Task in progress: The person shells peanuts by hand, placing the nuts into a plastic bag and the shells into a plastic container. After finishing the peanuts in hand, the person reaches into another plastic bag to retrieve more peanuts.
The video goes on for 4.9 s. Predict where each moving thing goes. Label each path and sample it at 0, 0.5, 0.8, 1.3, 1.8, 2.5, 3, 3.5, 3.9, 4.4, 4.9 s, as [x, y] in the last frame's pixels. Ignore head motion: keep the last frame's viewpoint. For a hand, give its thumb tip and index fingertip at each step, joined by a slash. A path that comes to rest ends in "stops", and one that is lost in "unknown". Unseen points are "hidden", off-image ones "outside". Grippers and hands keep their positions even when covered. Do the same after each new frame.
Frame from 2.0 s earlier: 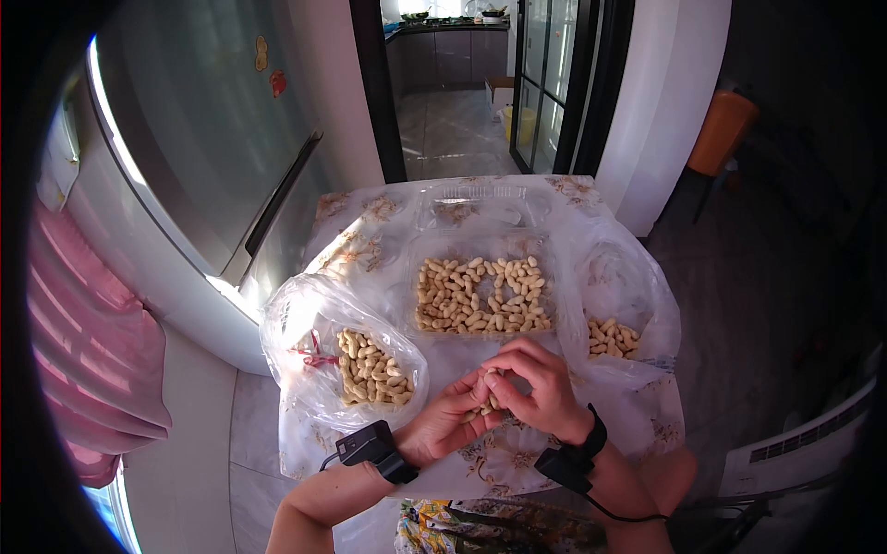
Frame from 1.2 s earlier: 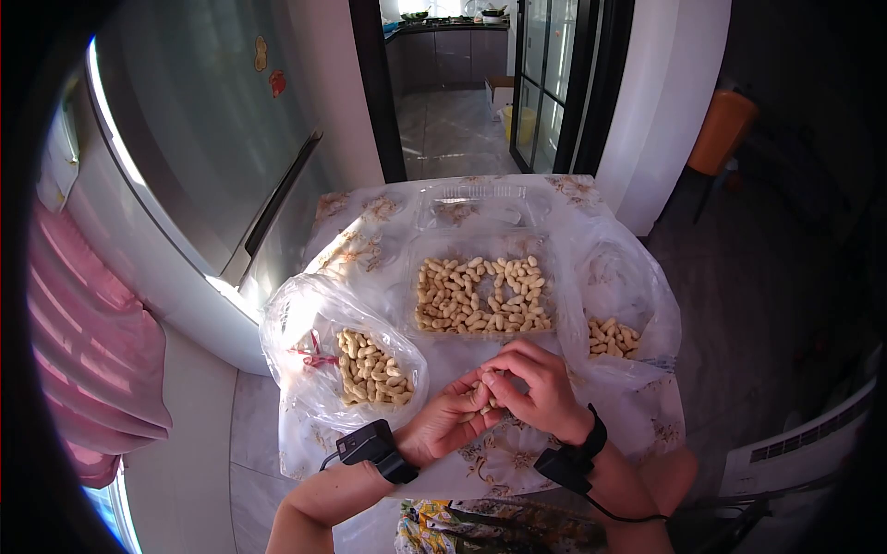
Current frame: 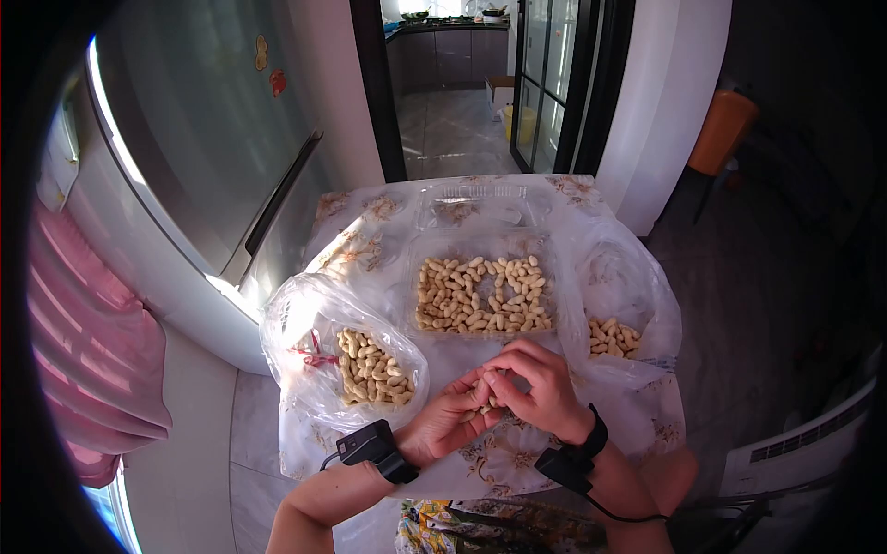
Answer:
peanut in shell: hidden hidden hidden hidden hidden hidden hidden hidden [485, 374] [497, 370] [604, 312]
left hand: [484, 383]/[500, 371] [483, 382]/[499, 372] [484, 381]/[499, 373] [484, 380]/[500, 373] [484, 381]/[501, 373] [482, 381]/[499, 372] [482, 381]/[497, 373] [471, 368]/[497, 376] [478, 376]/[496, 373] [481, 376]/[498, 376] [475, 371]/[490, 381]

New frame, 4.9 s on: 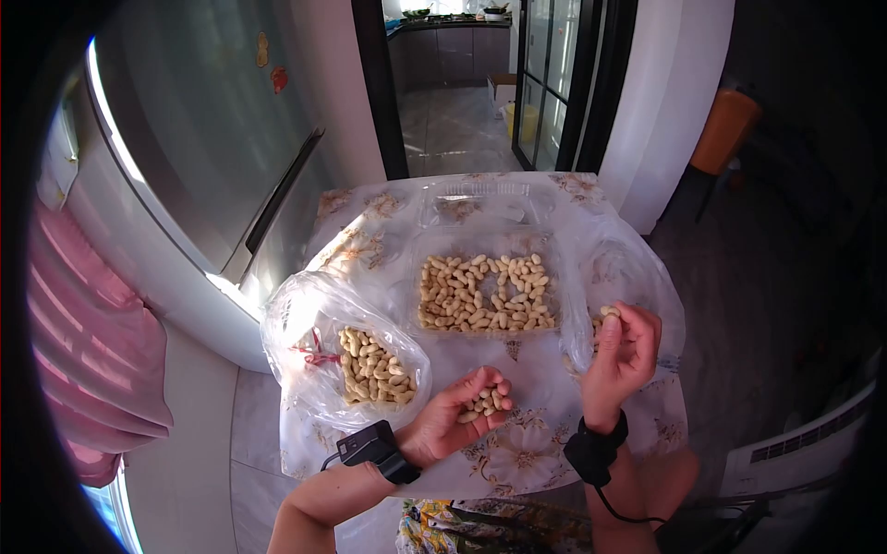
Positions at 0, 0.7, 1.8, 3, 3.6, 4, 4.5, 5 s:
handful of peanuts: [484, 403] hidden [478, 402] [440, 429] [379, 468] [379, 464] [382, 471] [373, 475]
peanut in shell: [608, 312] [628, 304] hidden hidden hidden hidden hidden hidden
peanut in shell: hidden hidden hidden [477, 391] [404, 448] [403, 450] [602, 345] hidden
right hand: [612, 319]/[615, 306] [629, 311]/[635, 304] [481, 412]/[477, 392] [481, 400]/[484, 385] [415, 455]/[415, 446] [410, 455]/[413, 447] [616, 349]/[621, 338] [395, 493]/[383, 483]

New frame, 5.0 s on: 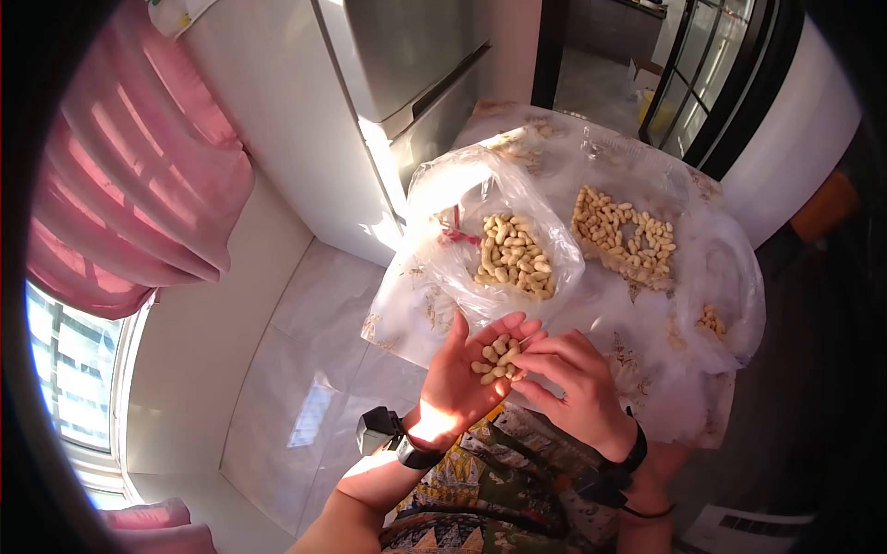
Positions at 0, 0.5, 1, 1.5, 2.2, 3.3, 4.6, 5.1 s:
peanut in shell: hidden [512, 366] [525, 346] stops
left hand: [454, 311]/[520, 313] [473, 319]/[518, 324] [510, 347]/[524, 340] [511, 347]/[516, 343] [521, 350]/[525, 345] [528, 354]/[528, 349] stops
right hand: [522, 380]/[523, 364] [519, 370]/[526, 357] [537, 354]/[542, 344] [533, 354]/[535, 345] [533, 357]/[534, 351] [539, 354]/[537, 349] stops

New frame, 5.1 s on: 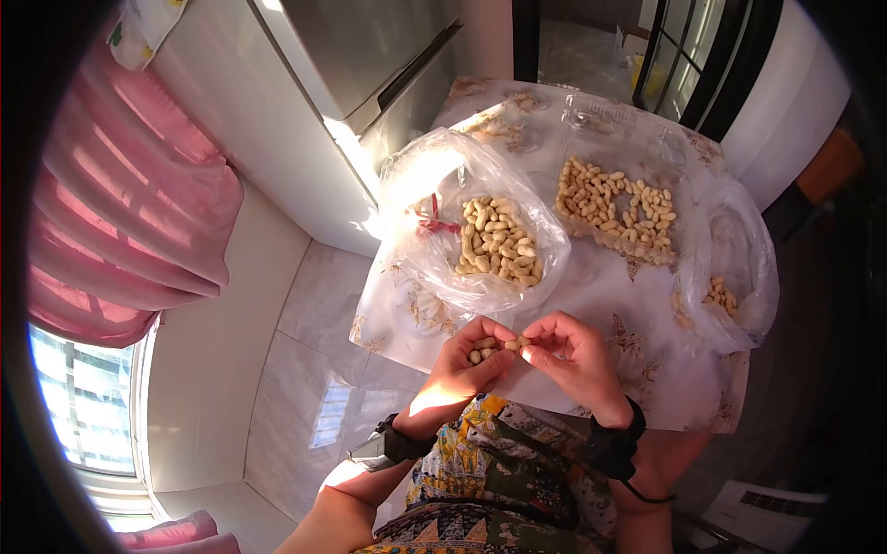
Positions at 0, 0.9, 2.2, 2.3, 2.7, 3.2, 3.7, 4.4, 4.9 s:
handful of peanuts: [485, 350] [483, 350] [487, 368] [496, 367] [548, 356] [563, 350] [561, 347] [561, 351] [565, 345]
left hand: [513, 353]/[512, 341] [510, 348]/[514, 339] [486, 328]/[514, 340] [495, 327]/[526, 340] [538, 311]/[571, 325] [556, 305]/[584, 318] [531, 296]/[584, 320] [539, 301]/[581, 321] [581, 334]/[590, 336]
right hand: [526, 351]/[528, 337] [527, 351]/[527, 335] [549, 316]/[552, 301] [548, 345]/[549, 334] [580, 357]/[582, 345] [575, 361]/[584, 342] [577, 367]/[590, 339] [582, 358]/[592, 347] [595, 350]/[602, 342]

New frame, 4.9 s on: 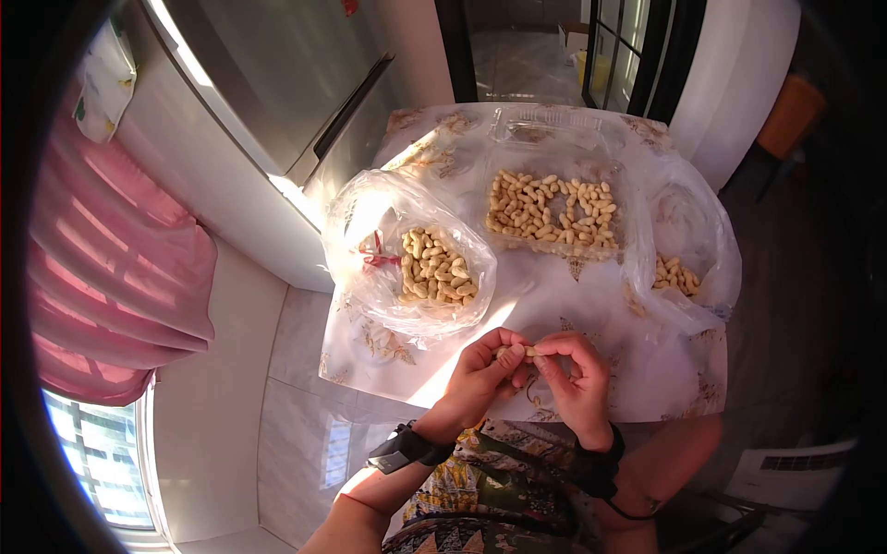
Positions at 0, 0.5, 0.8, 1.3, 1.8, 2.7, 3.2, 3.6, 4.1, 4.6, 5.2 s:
handful of peanuts: [504, 356] [502, 353] [498, 350] [500, 364] [503, 360] [518, 363] [518, 360] [518, 350] [527, 331] [520, 329] [523, 336]
peanut in shell: [532, 352] [534, 348] [538, 346] [467, 283] hidden hidden hidden hidden hidden hidden hidden
peanut in shell: hidden hidden hidden hidden hidden [643, 317] [718, 328] hidden hidden hidden hidden
peanut in shell: hidden hidden hidden hidden hidden hidden hidden hidden [539, 339] [569, 312] [553, 327]
left hand: [518, 343]/[530, 344] [518, 344]/[528, 340] [514, 339]/[526, 336] [481, 321]/[517, 342] [474, 315]/[521, 330] [510, 340]/[530, 336] [510, 338]/[531, 333] [498, 317]/[535, 316] [499, 300]/[543, 302] [535, 323]/[543, 313] [546, 329]/[551, 320]
right hand: [537, 356]/[541, 348] [541, 356]/[544, 341] [540, 357]/[546, 340] [489, 302]/[488, 277] [516, 382]/[523, 366] [644, 325]/[649, 316] [721, 336]/[724, 324] [677, 301]/[688, 281] [541, 345]/[536, 330] [571, 319]/[574, 305] [557, 338]/[562, 324]

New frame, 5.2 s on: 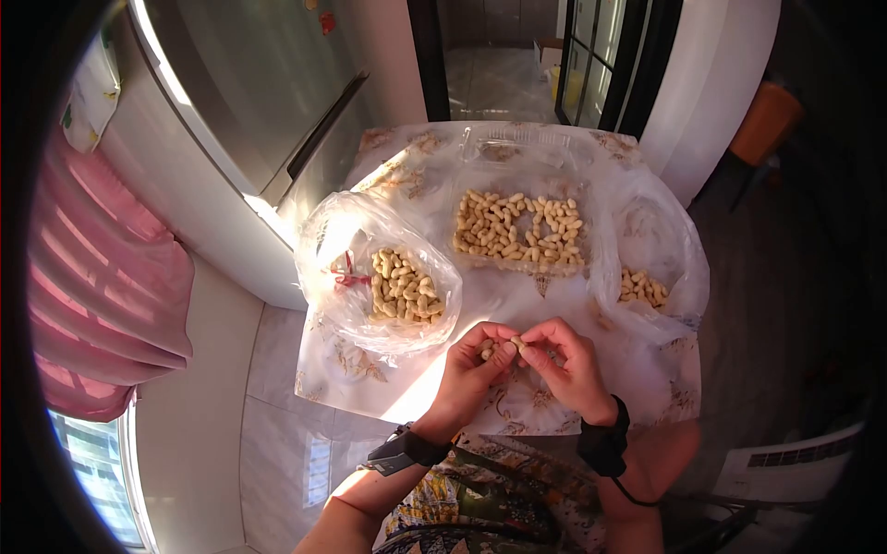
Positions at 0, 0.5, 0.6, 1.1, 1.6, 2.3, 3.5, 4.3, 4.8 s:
peanut in shell: [518, 342] [520, 345] [519, 345] [522, 346] [521, 343] [518, 345] [509, 323] hidden hidden
left hand: [511, 344]/[517, 336] [506, 341]/[513, 345] [504, 340]/[512, 345] [510, 346]/[515, 344] [510, 347]/[511, 336] [515, 352]/[515, 340] [504, 346]/[506, 335] [469, 317]/[502, 321] [469, 321]/[515, 322]
right hand: [523, 353]/[527, 340] [524, 352]/[526, 339] [524, 352]/[526, 340] [526, 351]/[527, 341] [528, 351]/[530, 330] [528, 353]/[528, 333] [518, 329]/[520, 316] [513, 359]/[516, 349] [507, 366]/[510, 355]

